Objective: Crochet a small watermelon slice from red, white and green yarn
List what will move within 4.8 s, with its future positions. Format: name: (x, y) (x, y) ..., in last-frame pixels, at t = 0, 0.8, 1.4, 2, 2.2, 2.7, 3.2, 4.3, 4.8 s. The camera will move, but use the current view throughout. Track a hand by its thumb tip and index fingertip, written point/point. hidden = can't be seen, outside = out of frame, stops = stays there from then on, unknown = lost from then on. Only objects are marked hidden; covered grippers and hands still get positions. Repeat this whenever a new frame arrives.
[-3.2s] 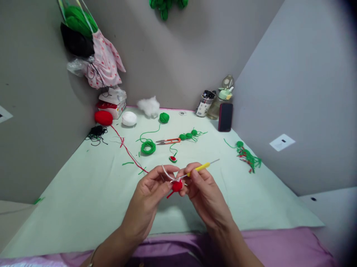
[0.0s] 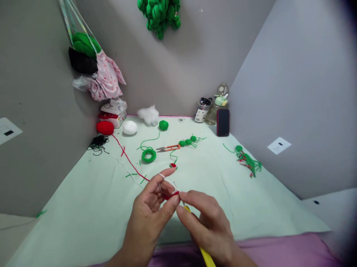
yellow-handled crochet hook: (202, 248) (224, 192) (223, 190) (211, 182) (209, 182) (208, 199) (209, 192) (207, 191) (214, 179)
small red and white crochet piece: (174, 195) (180, 201) (171, 192) (179, 195) (179, 194) (180, 197) (181, 197) (180, 190) (176, 192)
left hand: (180, 190)/(172, 169) (181, 194)/(175, 170) (176, 183)/(175, 170) (183, 192)/(177, 169) (180, 190)/(176, 169) (180, 184)/(176, 167) (181, 183)/(179, 168) (181, 183)/(175, 171) (178, 182)/(175, 171)
right hand: (179, 209)/(169, 204) (207, 192)/(198, 194) (201, 186)/(194, 186) (197, 182)/(189, 185) (196, 183)/(187, 185) (180, 191)/(179, 191) (182, 189)/(183, 189) (184, 186)/(184, 185) (201, 181)/(193, 186)

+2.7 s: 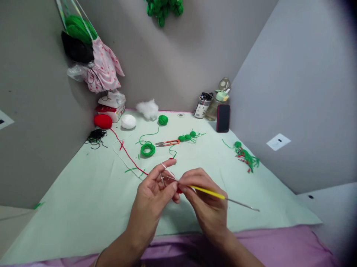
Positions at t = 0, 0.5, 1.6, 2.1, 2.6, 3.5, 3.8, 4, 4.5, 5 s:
yellow-handled crochet hook: (208, 192) (209, 185) (207, 184) (214, 172) (206, 239) (213, 194) (220, 182) (204, 178) (195, 168) (144, 120)
small red and white crochet piece: (179, 190) (181, 189) (179, 183) (176, 185) (172, 181) (179, 187) (171, 183) (177, 186) (169, 175) (139, 140)
left hand: (180, 177)/(175, 161) (181, 176)/(178, 161) (181, 176)/(175, 164) (177, 175)/(175, 164) (176, 178)/(168, 160) (182, 182)/(176, 164) (178, 177)/(177, 166) (180, 181)/(177, 168) (174, 165)/(171, 170) (148, 137)/(143, 144)
right hand: (179, 184)/(178, 184) (181, 182)/(183, 182) (183, 179)/(184, 178) (202, 174)/(193, 179) (183, 199)/(172, 196) (184, 186)/(176, 182) (194, 179)/(187, 178) (184, 178)/(179, 178) (173, 167)/(166, 165) (160, 149)/(161, 141)

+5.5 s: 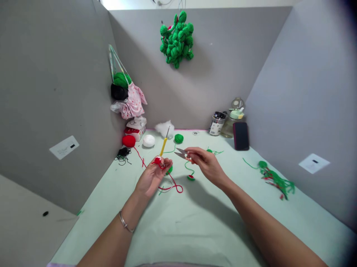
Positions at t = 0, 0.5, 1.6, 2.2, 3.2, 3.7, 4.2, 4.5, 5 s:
yellow-handled crochet hook: (164, 145) (170, 149) (173, 152) (178, 152) (178, 153) (185, 158) (181, 162) (185, 173) (175, 195)
small red and white crochet piece: (158, 161) (163, 165) (165, 166) (167, 167) (168, 167) (174, 171) (176, 171) stops
orange thread snips: (186, 155) (178, 167) (180, 168) (181, 166) (200, 172) (210, 175) stops
left hand: (164, 159)/(160, 165) (167, 160)/(168, 162) (171, 165)/(170, 168) (175, 166)/(174, 164) (172, 163)/(172, 171) (177, 167)/(176, 173) (172, 164)/(174, 165) (179, 167)/(176, 170) (180, 171)/(180, 171)
right hand: (191, 153)/(183, 151) (175, 171)/(174, 165) (178, 168)/(177, 170) (176, 171)/(178, 168) (186, 166)/(185, 166) (178, 171)/(175, 173) (180, 170)/(181, 173) (182, 168)/(184, 168) (182, 171)/(180, 172)

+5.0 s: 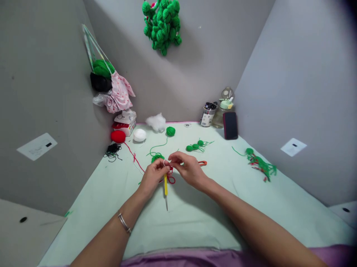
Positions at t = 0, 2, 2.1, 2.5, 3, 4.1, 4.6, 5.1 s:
yellow-handled crochet hook: (166, 186) (162, 188) (161, 188) (161, 188) (162, 190) (163, 191) stops
right hand: (172, 163)/(170, 163) (169, 161)/(169, 165) (167, 169)/(165, 173) (171, 165)/(169, 168) (171, 164)/(170, 165) (169, 166)/(167, 168) (171, 159)/(171, 162) (169, 163)/(169, 166)

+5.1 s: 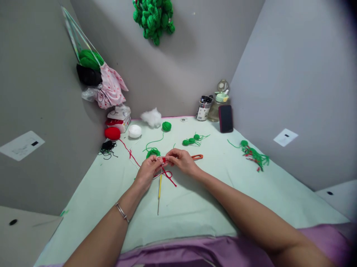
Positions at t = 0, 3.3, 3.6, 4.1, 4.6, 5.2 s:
yellow-handled crochet hook: (160, 188) hidden (163, 186) (171, 180) (182, 160) (208, 175)
small red and white crochet piece: (164, 160) hidden (158, 160) (156, 161) (156, 153) (164, 164)
right hand: (166, 157)/(165, 161) (164, 162)/(158, 164) (157, 170)/(157, 174) (156, 171)/(154, 173) (162, 156)/(161, 161) (178, 166)/(178, 176)

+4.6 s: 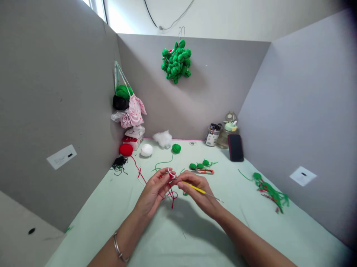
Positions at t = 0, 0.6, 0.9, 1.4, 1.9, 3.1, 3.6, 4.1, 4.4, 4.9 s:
yellow-handled crochet hook: (197, 189) (226, 210) (229, 212) (229, 216) (233, 215) (226, 219) (225, 210) (224, 212) (225, 203) (236, 219)
small red and white crochet piece: (171, 178) (181, 192) (185, 194) (200, 207) (207, 218) (197, 212) (196, 212) (196, 212) (195, 214) (193, 213)
left hand: (172, 172)/(171, 170) (189, 194)/(184, 180) (192, 200)/(183, 183) (192, 201)/(183, 179) (165, 172)/(161, 189) (200, 207)/(195, 193) (198, 205)/(193, 189) (200, 208)/(195, 191) (197, 206)/(195, 193) (194, 206)/(190, 192)
right hand: (178, 182)/(176, 186) (197, 196)/(195, 206) (201, 198)/(198, 207) (200, 201)/(204, 204) (204, 212)/(209, 211) (199, 208)/(203, 209) (206, 206)/(201, 205) (203, 205)/(198, 206) (211, 202)/(204, 204) (214, 211)/(204, 213)

